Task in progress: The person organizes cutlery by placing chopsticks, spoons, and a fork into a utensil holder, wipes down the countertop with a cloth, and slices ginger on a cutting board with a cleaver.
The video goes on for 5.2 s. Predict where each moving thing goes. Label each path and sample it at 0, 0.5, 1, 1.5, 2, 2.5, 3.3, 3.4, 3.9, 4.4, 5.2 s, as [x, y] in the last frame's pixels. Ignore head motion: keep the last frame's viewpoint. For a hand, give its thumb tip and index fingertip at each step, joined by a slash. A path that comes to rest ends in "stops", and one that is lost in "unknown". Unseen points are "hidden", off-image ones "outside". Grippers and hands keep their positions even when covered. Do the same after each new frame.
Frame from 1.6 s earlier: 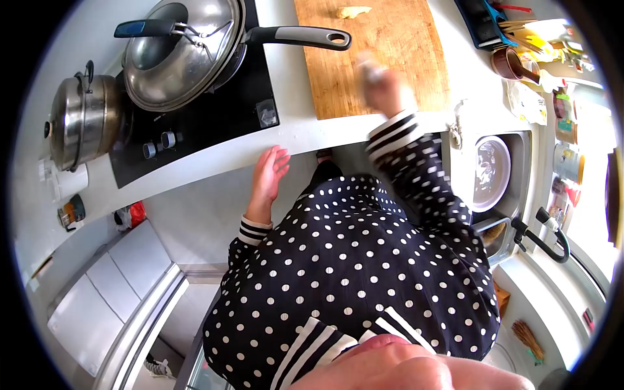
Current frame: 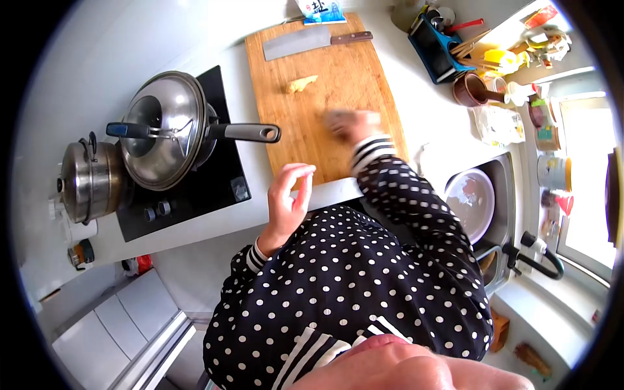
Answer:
crumpled grey-beige cloth: [337, 124] [340, 154] [340, 154] [340, 154] [340, 154] [340, 154] [340, 154] [340, 154] [334, 159] [351, 19] [299, 12]
blue and white salt bag: [321, 11] outside [327, 6] [394, 38] [431, 67] stops
cleaver with wooden handle: [312, 40] [312, 40] [312, 40] [312, 40] [311, 36] [315, 31] [373, 89] [368, 93] [310, 115] stops
piece of ginger: [301, 84] [301, 84] [301, 84] [301, 84] [301, 84] [301, 84] [303, 83] [301, 91] [286, 130] [296, 132] [294, 135]
left hand: [309, 174]/[311, 170] [324, 2]/[310, 1] outside [387, 22]/[388, 22] [366, 37]/[362, 31] [386, 57]/[382, 48] [306, 89]/[281, 79] [302, 96]/[278, 84] [291, 136]/[266, 122] [300, 137]/[281, 119] [290, 146]/[258, 131]
right hand: [336, 124]/[329, 123] [356, 146]/[346, 124] [392, 105]/[386, 93] [399, 39]/[407, 32] [439, 74]/[441, 74] [379, 44]/[373, 30] [400, 130]/[404, 120] [402, 132]/[404, 122] [356, 146]/[343, 129] [356, 31]/[362, 25] [306, 24]/[313, 19]

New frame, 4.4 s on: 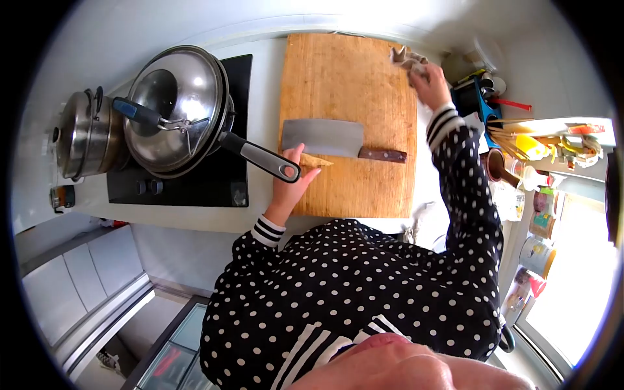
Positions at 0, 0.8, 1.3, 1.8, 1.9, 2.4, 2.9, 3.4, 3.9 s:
crumpled grey-beige cloth: [409, 61] [355, 28] [277, 57] [269, 53] [262, 67] [398, 40] [416, 74] [394, 66] [398, 88]
left hand: [317, 169]/[303, 146] [303, 172]/[275, 147] [299, 169]/[272, 147] [299, 167]/[275, 147] [299, 166]/[275, 146] [300, 169]/[280, 150] [371, 161]/[376, 152] [323, 168]/[321, 156] [308, 165]/[299, 153]
right hand: [409, 76]/[417, 71] [357, 42]/[365, 39] [290, 64]/[293, 55] [282, 57]/[291, 55] [273, 62]/[276, 56] [411, 57]/[408, 49] [422, 79]/[421, 67] [404, 81]/[402, 69] [382, 158]/[382, 146]

